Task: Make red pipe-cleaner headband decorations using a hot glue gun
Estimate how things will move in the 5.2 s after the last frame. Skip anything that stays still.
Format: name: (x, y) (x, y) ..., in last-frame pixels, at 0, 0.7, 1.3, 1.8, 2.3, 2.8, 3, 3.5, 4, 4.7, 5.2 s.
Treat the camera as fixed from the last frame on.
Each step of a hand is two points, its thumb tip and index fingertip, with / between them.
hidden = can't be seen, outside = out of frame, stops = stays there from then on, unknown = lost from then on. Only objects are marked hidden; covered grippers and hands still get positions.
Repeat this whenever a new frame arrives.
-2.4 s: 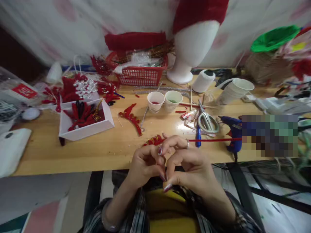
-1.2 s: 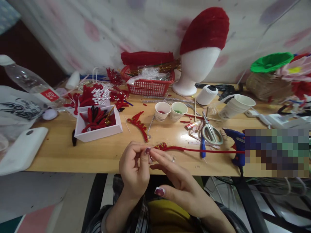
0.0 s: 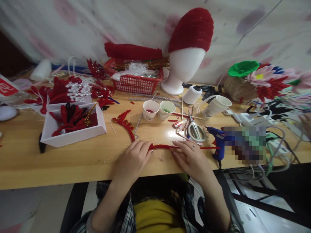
red pipe-cleaner decoration with gold loops: (154, 147) (155, 146) (166, 150) (167, 151) (168, 152) (164, 149) (161, 150) (163, 151) (153, 148) (148, 148) (127, 151)
left hand: (150, 150)/(152, 143) (149, 148)/(152, 145) (161, 154)/(163, 149) (162, 151)/(166, 148) (161, 151)/(165, 151) (161, 150)/(165, 143) (159, 151)/(161, 140) (159, 151)/(164, 139) (134, 146)/(137, 146) (141, 151)/(139, 141) (152, 151)/(143, 146)
right hand: (176, 151)/(172, 144) (173, 149)/(169, 146) (172, 150)/(169, 151) (174, 151)/(173, 151) (174, 151)/(174, 153) (176, 149)/(174, 152) (177, 150)/(174, 152) (178, 150)/(175, 154) (182, 148)/(180, 150) (180, 148)/(179, 151) (161, 147)/(159, 150)

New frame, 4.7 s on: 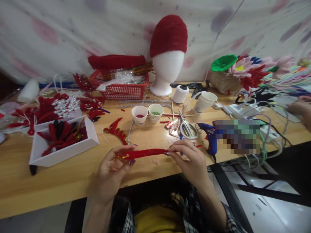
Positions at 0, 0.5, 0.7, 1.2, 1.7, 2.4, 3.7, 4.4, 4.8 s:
red pipe-cleaner decoration with gold loops: (140, 154) (117, 161) (118, 155) (135, 141) (152, 141) (175, 137) (125, 153) (99, 163) (104, 147)
left hand: (132, 158)/(129, 149) (143, 156)/(135, 152) (141, 155)/(135, 150) (113, 144)/(125, 149) (110, 129)/(117, 134) (125, 157)/(124, 127) (153, 157)/(147, 150) (132, 148)/(129, 146) (127, 148)/(127, 147)
right hand: (170, 149)/(170, 152) (151, 152)/(149, 155) (152, 149)/(150, 152) (167, 143)/(165, 144) (184, 146)/(183, 147) (212, 148)/(209, 149) (161, 150)/(159, 155) (185, 146)/(183, 149) (187, 129)/(187, 128)

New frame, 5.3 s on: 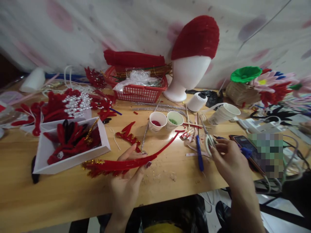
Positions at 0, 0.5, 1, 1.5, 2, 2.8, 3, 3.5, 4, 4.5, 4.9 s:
red pipe-cleaner decoration with gold loops: (116, 167) (111, 212) (161, 222) (153, 195) (150, 192) (135, 194) (137, 205) (141, 223) (147, 188) (142, 183) (143, 181)
white-handled scissors: (208, 140) (208, 187) (211, 198) (211, 198) (208, 191) (190, 153) (186, 154) (179, 145) stops
left hand: (148, 160)/(136, 148) (149, 168)/(144, 167) (185, 187)/(189, 183) (184, 182)/(182, 171) (183, 182)/(173, 167) (158, 173)/(154, 166) (158, 177)/(158, 172) (166, 187)/(171, 183) (168, 172)/(166, 157) (170, 173)/(166, 156) (167, 176)/(161, 167)
right hand: (208, 144)/(214, 141) outside/(193, 175) outside/(191, 186) outside/(195, 187) (215, 211)/(198, 179) (193, 160)/(193, 146) (191, 161)/(188, 154) (182, 198)/(179, 182) (175, 172)/(176, 165) (173, 168)/(175, 164) (176, 170)/(179, 166)

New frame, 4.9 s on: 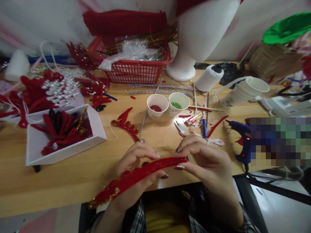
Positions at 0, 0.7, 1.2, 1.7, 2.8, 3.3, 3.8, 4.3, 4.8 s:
red pipe-cleaner decoration with gold loops: (136, 176) (146, 201) (163, 214) (154, 210) (152, 208) (151, 211) (160, 209) (159, 181) (160, 167)
left hand: (165, 170)/(157, 161) (166, 177)/(163, 175) (169, 192)/(174, 185) (161, 184)/(164, 179) (157, 191)/(157, 188) (156, 183)/(155, 185) (154, 187)/(156, 177) (149, 168)/(155, 163) (147, 158)/(154, 158)
right hand: (176, 163)/(179, 160) (202, 165)/(203, 175) (182, 167)/(180, 173) (191, 164)/(189, 172) (176, 169)/(172, 174) (190, 173)/(187, 180) (235, 188)/(214, 196) (176, 167)/(172, 159) (175, 170)/(168, 165)

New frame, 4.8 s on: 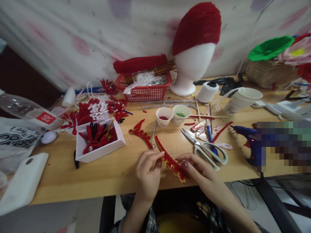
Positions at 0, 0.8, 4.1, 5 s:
red pipe-cleaner decoration with gold loops: (170, 162) (175, 163) (187, 156) (187, 156)
red pipe-cleaner decoration with gold loops: (142, 136) (142, 136) (142, 134) (138, 130)
long red pipe-cleaner piece: (222, 130) (222, 130) (237, 119) (231, 120)
left hand: (159, 156)/(164, 154) (162, 158)/(166, 158) (142, 137)/(147, 132) (142, 126)/(144, 129)
right hand: (182, 164)/(177, 162) (186, 172)/(182, 166) (216, 130)/(212, 120) (210, 113)/(214, 136)

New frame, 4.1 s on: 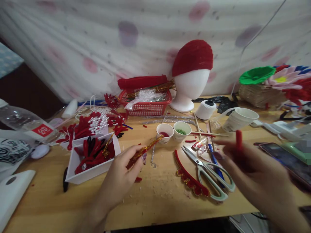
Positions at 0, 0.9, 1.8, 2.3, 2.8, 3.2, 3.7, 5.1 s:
red pipe-cleaner decoration with gold loops: (142, 152) (138, 149) (167, 156) (171, 158) (173, 154) (181, 143) (194, 139) (143, 179)
long red pipe-cleaner piece: (239, 142) (232, 141) (249, 139) (252, 151) (227, 146) (233, 147) (233, 146) (201, 150)
left hand: (141, 156)/(146, 150) (143, 146)/(144, 146) (174, 156)/(173, 158) (179, 158)/(176, 162) (179, 165)/(173, 168) (162, 172)/(162, 172) (133, 181)/(136, 176) (141, 171)/(126, 158)
right hand: (219, 152)/(214, 140) (211, 134)/(216, 157) (223, 133)/(210, 142) (229, 134)/(209, 127) (202, 138)/(205, 157) (210, 135)/(210, 154) (210, 136)/(215, 152) (206, 163)/(201, 176)

